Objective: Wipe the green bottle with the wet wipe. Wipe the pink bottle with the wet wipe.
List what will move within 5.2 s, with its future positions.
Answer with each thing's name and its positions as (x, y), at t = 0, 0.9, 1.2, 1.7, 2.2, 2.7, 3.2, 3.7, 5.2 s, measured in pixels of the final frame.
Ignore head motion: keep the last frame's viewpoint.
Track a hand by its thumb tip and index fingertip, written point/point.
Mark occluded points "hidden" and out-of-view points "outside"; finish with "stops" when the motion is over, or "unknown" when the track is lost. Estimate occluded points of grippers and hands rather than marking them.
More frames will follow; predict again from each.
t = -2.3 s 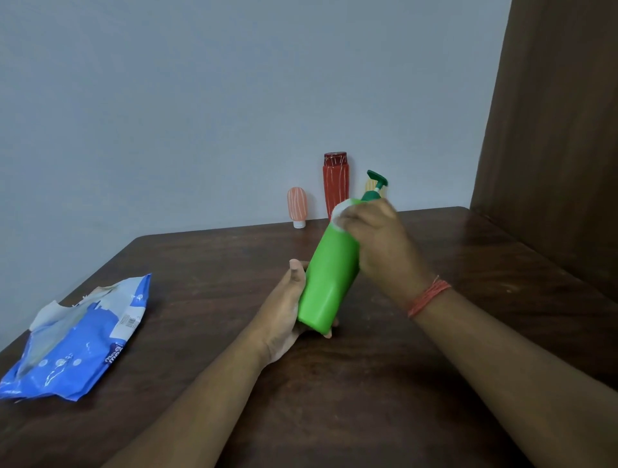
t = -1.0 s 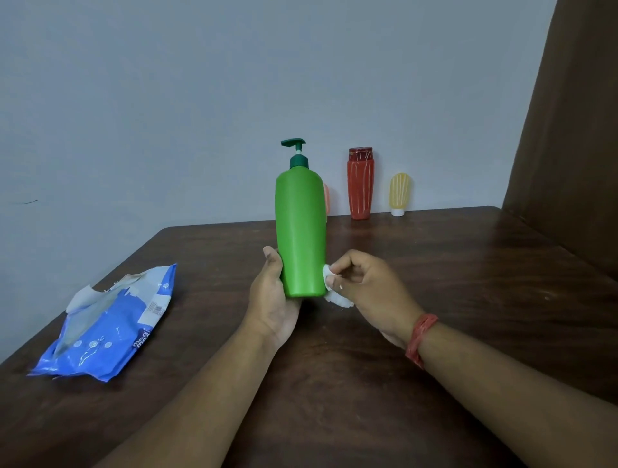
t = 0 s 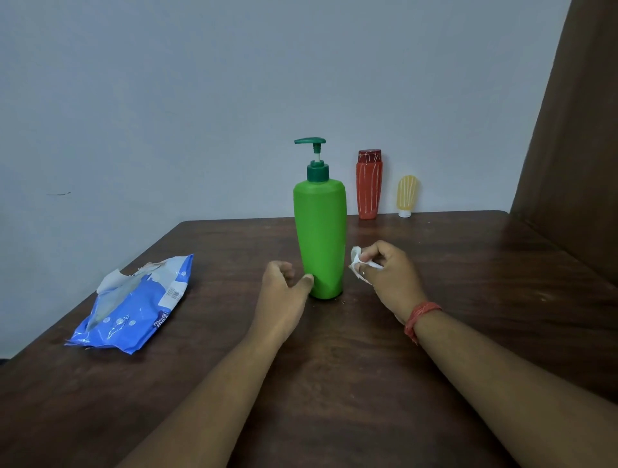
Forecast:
green pump bottle: (321, 230) (300, 203) (290, 189) (286, 180) stops
small pink bottle with white cap: (331, 202) (331, 202) (331, 202) (331, 202) (331, 202) (331, 202) (333, 202) (333, 211) (340, 284)
white wet wipe: (360, 263) (367, 262) (362, 256) (352, 252) (352, 253) (353, 251) (354, 252) (357, 252) (353, 259)
left hand: (308, 273)/(293, 267) (319, 255)/(285, 244) (307, 234)/(277, 226) (302, 220)/(273, 211) (298, 221)/(271, 213) (330, 222)/(314, 215) (338, 217)/(316, 209) (334, 228)/(322, 221) (341, 294)/(328, 285)
right hand: (356, 263)/(361, 262) (365, 255)/(370, 256) (360, 251)/(366, 251) (349, 248)/(355, 249) (349, 250)/(354, 248) (350, 247)/(357, 246) (352, 247)/(357, 246) (354, 247)/(361, 245) (360, 265)/(349, 256)

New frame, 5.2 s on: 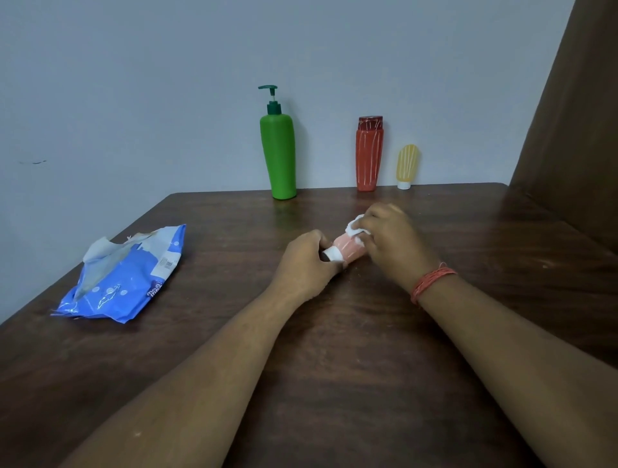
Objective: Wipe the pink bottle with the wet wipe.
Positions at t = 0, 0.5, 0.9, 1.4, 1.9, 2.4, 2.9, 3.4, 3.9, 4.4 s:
small pink bottle with white cap: (349, 247) (346, 252) (350, 249) (360, 246) (357, 246) (360, 237) (357, 223) (355, 214) (362, 216) (367, 219)
white wet wipe: (355, 227) (340, 253) (349, 244) (384, 227) (375, 234) (380, 216) (366, 222) (360, 223) (369, 218) (385, 203)
left hand: (344, 263)/(330, 254) (347, 259)/(328, 257) (347, 263)/(331, 257) (344, 268)/(332, 256) (344, 268)/(332, 255) (344, 261)/(332, 249) (349, 249)/(333, 245) (354, 241)/(335, 243) stops
right hand: (363, 234)/(352, 225) (344, 253)/(336, 249) (350, 245)/(344, 238) (383, 230)/(376, 221) (373, 239)/(368, 232) (380, 219)/(377, 210) (366, 226)/(365, 216) (359, 229)/(356, 219) (372, 221)/(366, 212) (388, 207)/(382, 197)

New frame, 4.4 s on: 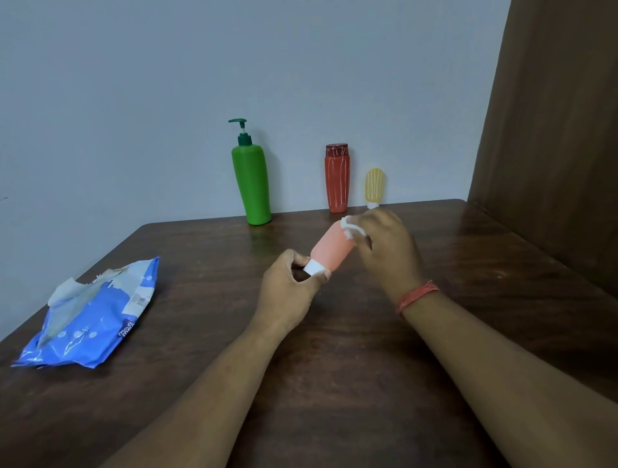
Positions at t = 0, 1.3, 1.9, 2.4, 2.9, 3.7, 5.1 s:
small pink bottle with white cap: (331, 248) (317, 241) (318, 241) (323, 242) (336, 249) (330, 258) (331, 259)
white wet wipe: (351, 228) (335, 244) (337, 243) (346, 232) (360, 222) (340, 240) (349, 247)
left hand: (326, 270)/(311, 269) (327, 264)/(304, 269) (326, 265)/(303, 269) (330, 270)/(307, 269) (336, 279)/(315, 273) (321, 272)/(312, 256) (310, 276)/(311, 261)
right hand: (355, 232)/(349, 222) (333, 247)/(333, 244) (335, 244)/(336, 244) (340, 231)/(343, 232) (353, 219)/(352, 213) (348, 243)/(333, 234) (351, 250)/(336, 247)

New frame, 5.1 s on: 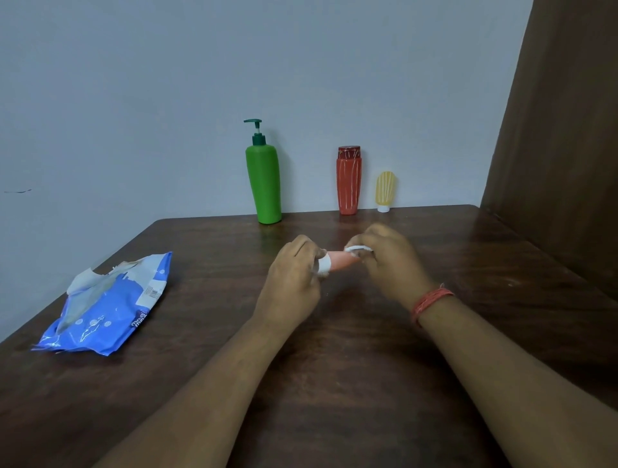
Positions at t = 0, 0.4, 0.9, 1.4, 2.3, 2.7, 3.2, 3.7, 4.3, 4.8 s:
small pink bottle with white cap: (340, 261) (340, 255) (333, 256) (333, 234) (315, 223) (327, 227) (349, 243) (342, 247) (337, 229) (333, 239)
white wet wipe: (358, 249) (373, 246) (325, 255) (331, 252) (323, 251) (348, 235) (382, 221) (349, 244) (365, 227) (352, 238)
left hand: (319, 276)/(320, 261) (322, 272)/(316, 256) (326, 263)/(312, 259) (328, 257)/(313, 254) (308, 243)/(304, 251) (324, 250)/(315, 260) (343, 272)/(328, 270) (336, 270)/(324, 265) (330, 252)/(321, 262) (326, 258)/(322, 269)
right hand: (360, 252)/(345, 248) (374, 245)/(363, 241) (338, 258)/(324, 247) (339, 257)/(327, 247) (332, 256)/(319, 247) (350, 236)/(347, 231) (377, 218)/(375, 215) (356, 249)/(345, 238) (361, 228)/(356, 220) (350, 243)/(344, 234)

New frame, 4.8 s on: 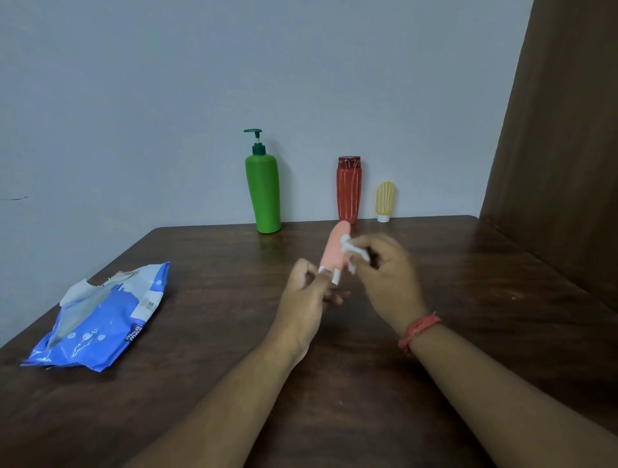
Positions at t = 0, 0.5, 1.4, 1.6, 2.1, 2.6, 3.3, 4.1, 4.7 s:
small pink bottle with white cap: (334, 251) (331, 247) (321, 247) (317, 246) (314, 249) (342, 259) (334, 256) (351, 269) (345, 271)
white wet wipe: (353, 250) (327, 268) (335, 267) (333, 268) (338, 261) (375, 239) (340, 260) (366, 248) (347, 260)
left hand: (327, 270)/(323, 281) (321, 268)/(337, 267) (320, 265)/(340, 270) (313, 258)/(339, 267) (311, 259)/(330, 268) (331, 269)/(334, 281) (328, 267)/(325, 275) (339, 280)/(334, 276) (336, 279)/(331, 276)
right hand: (352, 254)/(346, 246) (331, 273)/(322, 264) (339, 270)/(327, 261) (335, 270)/(324, 260) (339, 262)/(333, 260) (368, 238)/(368, 235) (350, 272)/(336, 257) (377, 254)/(360, 244) (358, 265)/(340, 257)

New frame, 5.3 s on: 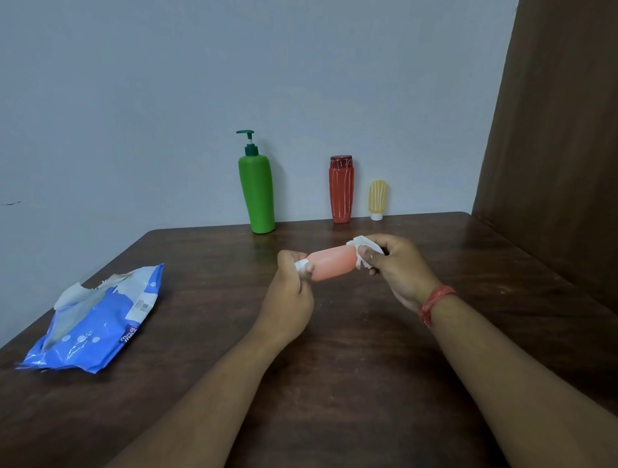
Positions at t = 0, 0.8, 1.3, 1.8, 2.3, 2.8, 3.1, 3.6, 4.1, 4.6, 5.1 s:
small pink bottle with white cap: (330, 262) (319, 250) (329, 255) (312, 256) (325, 260) (313, 258) (314, 256) (319, 254) (307, 243) (301, 235) (288, 238)
white wet wipe: (365, 247) (355, 238) (359, 243) (324, 265) (357, 237) (328, 270) (328, 271) (327, 265) (329, 264) (328, 268) (328, 262)
left hand: (309, 263)/(306, 260) (292, 258)/(304, 261) (301, 264)/(321, 268) (297, 269)/(317, 275) (303, 271)/(322, 280) (297, 270)/(317, 277) (296, 266)/(321, 273) (306, 269)/(305, 276) (308, 263)/(304, 268) (299, 258)/(299, 256) (313, 257)/(306, 246)
right hand: (361, 247)/(351, 240) (349, 243)/(341, 233) (349, 248)/(340, 242) (318, 263)/(320, 266) (351, 235)/(349, 235) (320, 266)/(323, 271) (322, 267)/(324, 271) (333, 267)/(322, 261) (329, 266)/(321, 260) (321, 266)/(318, 265) (321, 261)/(314, 256)

